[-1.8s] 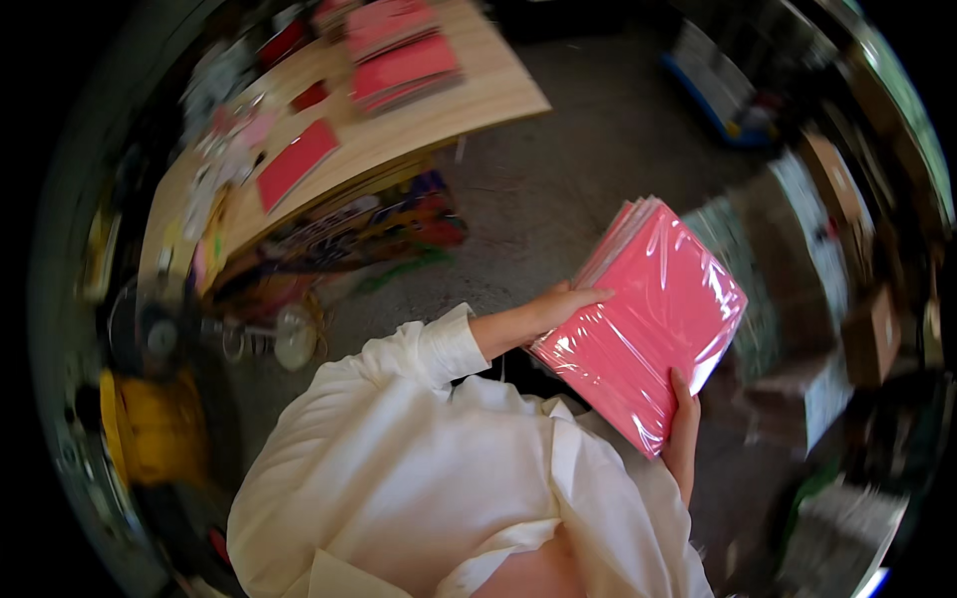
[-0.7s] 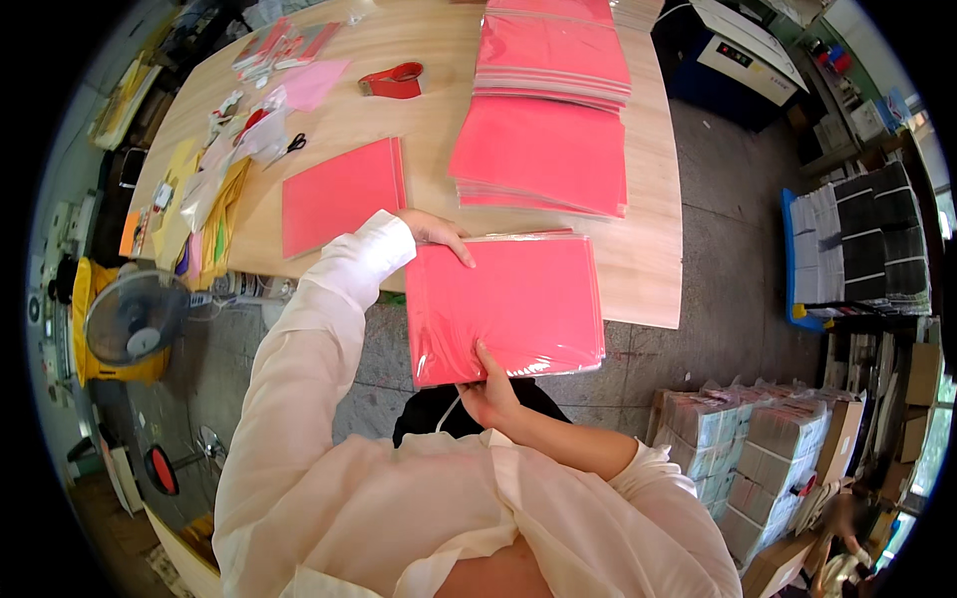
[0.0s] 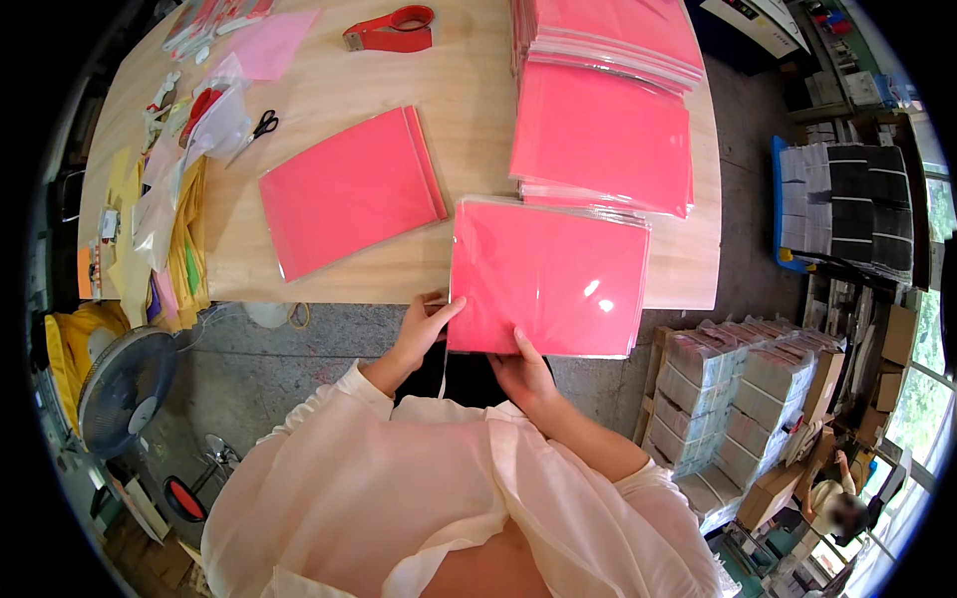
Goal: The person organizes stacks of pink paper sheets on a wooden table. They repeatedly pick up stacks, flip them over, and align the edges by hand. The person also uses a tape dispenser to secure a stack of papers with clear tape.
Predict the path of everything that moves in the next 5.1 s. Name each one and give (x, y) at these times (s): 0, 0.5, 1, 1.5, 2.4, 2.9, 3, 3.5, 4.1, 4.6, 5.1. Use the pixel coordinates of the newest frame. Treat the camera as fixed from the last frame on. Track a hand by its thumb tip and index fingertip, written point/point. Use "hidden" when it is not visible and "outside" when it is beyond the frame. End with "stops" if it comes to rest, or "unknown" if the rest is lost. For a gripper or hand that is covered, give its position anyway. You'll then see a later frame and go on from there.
thick stack of wrapped pink paper: (547, 280) (550, 276) (594, 302) (596, 297) (592, 284) (603, 293) (596, 291) (593, 296) (581, 314) stops
left hand: (460, 298)/(447, 284) (477, 300)/(487, 297) (499, 262)/(512, 304) (469, 234)/(514, 235) (453, 246)/(490, 224) (514, 280)/(488, 219) (507, 279)/(485, 223) (455, 248)/(475, 243) (459, 289)/(483, 254) (460, 294)/(472, 291) (443, 294)/(474, 276)
right hand: (520, 331)/(511, 320) (633, 307)/(618, 305) (695, 267)/(667, 301) (705, 261)/(667, 282) (664, 327)/(681, 255) (708, 297)/(712, 242) (705, 286)/(705, 247) (672, 247)/(652, 218) (554, 276)/(529, 246) (549, 287)/(519, 245) (551, 251)/(518, 235)

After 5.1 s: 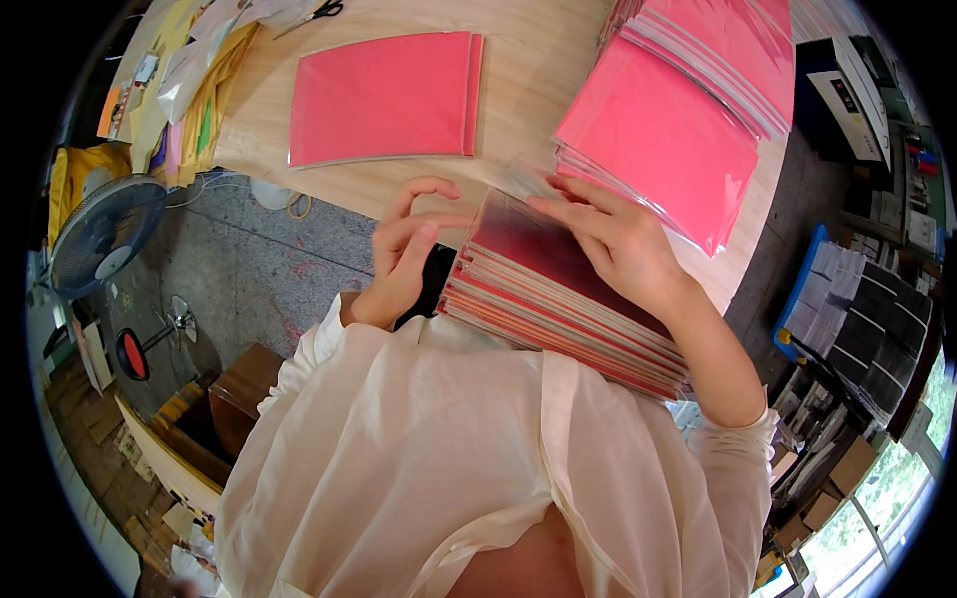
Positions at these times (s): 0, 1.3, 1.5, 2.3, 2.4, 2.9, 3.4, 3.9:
left hand: (431, 226)/(473, 220) (404, 231)/(464, 222) (412, 240)/(465, 230) (433, 234)/(481, 216) (439, 229)/(490, 212) (425, 240)/(475, 238) (402, 255)/(455, 241) (403, 252)/(458, 237)
right hand: (564, 226)/(536, 195) (574, 212)/(541, 186) (566, 220)/(542, 190) (556, 242)/(530, 207) (558, 241)/(527, 208) (562, 233)/(535, 217) (565, 237)/(534, 210) (567, 233)/(526, 212)

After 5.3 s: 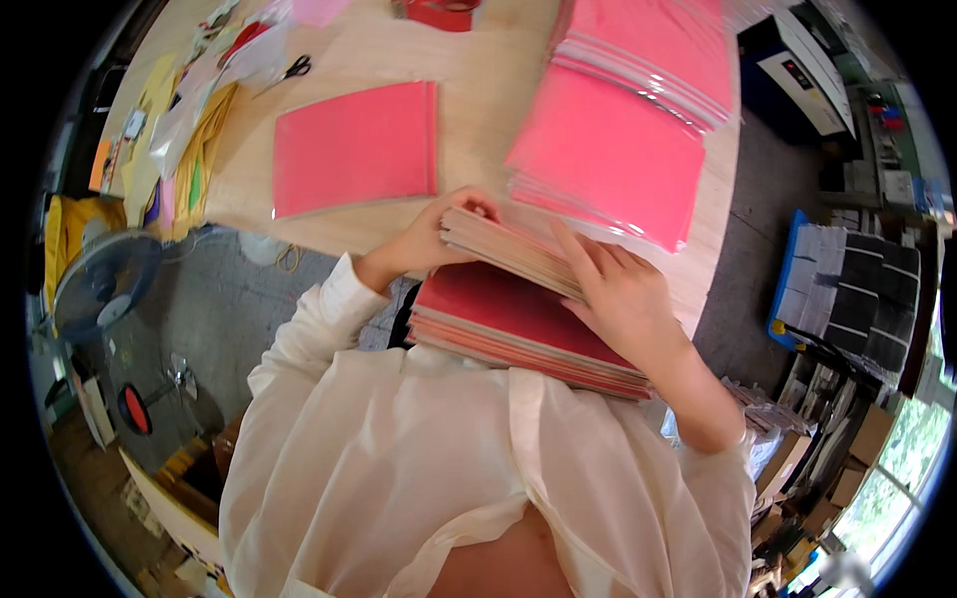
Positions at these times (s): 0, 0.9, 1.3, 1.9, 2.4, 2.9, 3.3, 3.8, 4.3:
bundle of wrapped pink paper: (531, 257) (611, 258) (628, 157) (622, 157) stops
left hand: (484, 259)/(495, 204) (498, 221)/(505, 212) (538, 123)/(553, 132) (560, 113)/(551, 111) (569, 102)/(571, 111) (486, 93)/(494, 95) (384, 259)/(417, 267) (400, 269)/(438, 250) (387, 290)/(432, 270)
right hand: (579, 300)/(571, 215) (702, 292)/(699, 268) (704, 209)/(691, 186) (709, 201)/(722, 177) (697, 176)/(677, 170) (723, 192)/(747, 181) (572, 323)/(546, 279) (511, 281)/(475, 252) (498, 293)/(482, 251)

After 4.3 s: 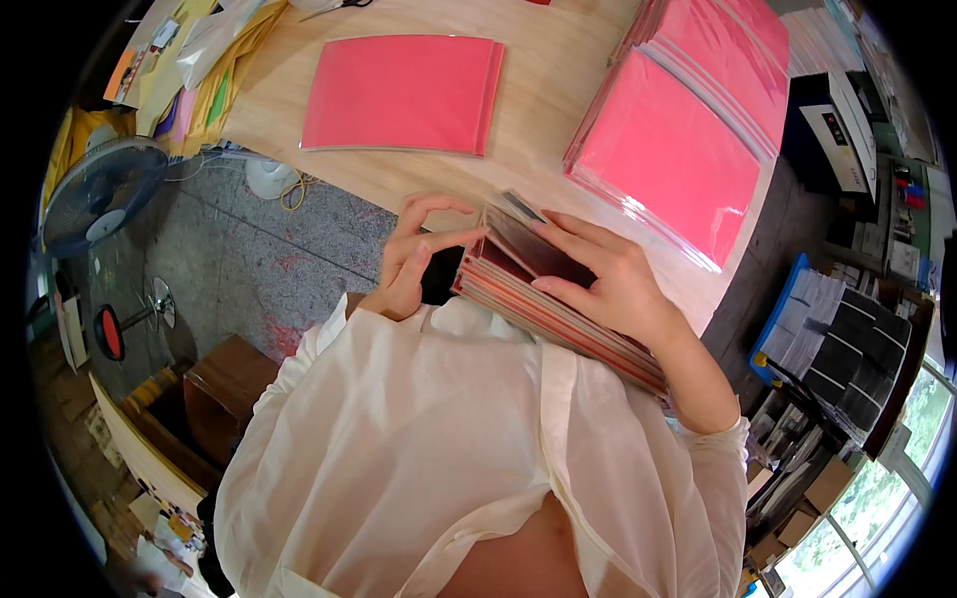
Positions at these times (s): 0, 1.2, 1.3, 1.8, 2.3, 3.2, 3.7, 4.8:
left hand: (434, 245)/(480, 233) (439, 252)/(483, 233) (458, 251)/(495, 224) (440, 253)/(471, 258) (416, 255)/(457, 249) (416, 265)/(458, 253) (417, 266)/(456, 252) (474, 269)/(466, 260)
right hand: (548, 271)/(541, 225) (544, 277)/(539, 220) (546, 274)/(538, 221) (569, 250)/(539, 225) (566, 254)/(540, 232) (544, 281)/(534, 236) (567, 262)/(531, 241) (538, 312)/(521, 251)

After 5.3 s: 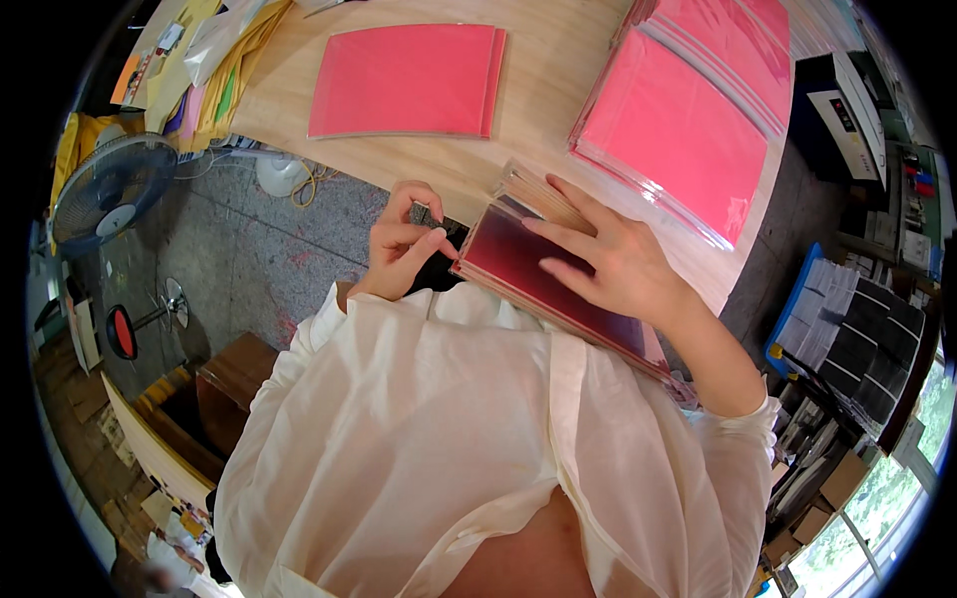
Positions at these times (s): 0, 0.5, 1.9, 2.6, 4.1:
thick stack of wrapped pink paper: (562, 277) (559, 273) (629, 249) (627, 267) (700, 311)
few wrapped pink paper packs: hidden hidden outside (413, 92) (413, 92)
left hand: (444, 237)/(452, 249) (448, 244)/(454, 251) (264, 71)/(267, 35) (553, 240)/(567, 179) (640, 226)/(637, 234)
right hand: (563, 261)/(532, 225) (549, 287)/(525, 235) (636, 285)/(652, 263) (634, 287)/(651, 254) (770, 335)/(750, 313)

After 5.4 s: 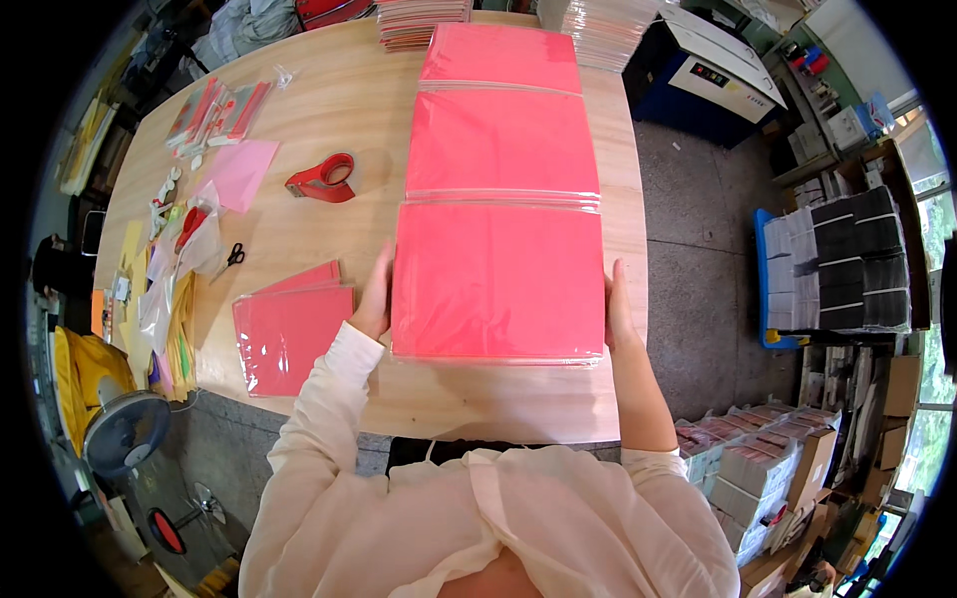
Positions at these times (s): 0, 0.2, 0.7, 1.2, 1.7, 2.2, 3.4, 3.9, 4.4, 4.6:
few wrapped pink paper packs: (295, 341) (295, 341) (295, 341) (295, 341) (305, 342) (321, 341) hidden hidden hidden hidden
thin stack of wrapped pink paper: (311, 277) (311, 277) (311, 277) (311, 277) (311, 277) (311, 277) (314, 335) (302, 311) (312, 394) (304, 388)
left hand: (390, 244)/(420, 247) (388, 247)/(420, 246) (399, 255)/(413, 248) (424, 262)/(427, 240) (274, 381)/(267, 376) (260, 340)/(252, 338) (256, 347)/(255, 331) (249, 337)/(253, 321) (221, 343)/(248, 344) (213, 362)/(223, 346)
right hand: (615, 261)/(580, 263) (610, 268)/(573, 267) (627, 260)/(602, 251) (586, 268)/(590, 248) (507, 420)/(502, 403) (361, 329)/(371, 323) (346, 345)/(352, 324) (338, 327)/(349, 313) (374, 378)/(366, 394) (375, 371)/(366, 389)

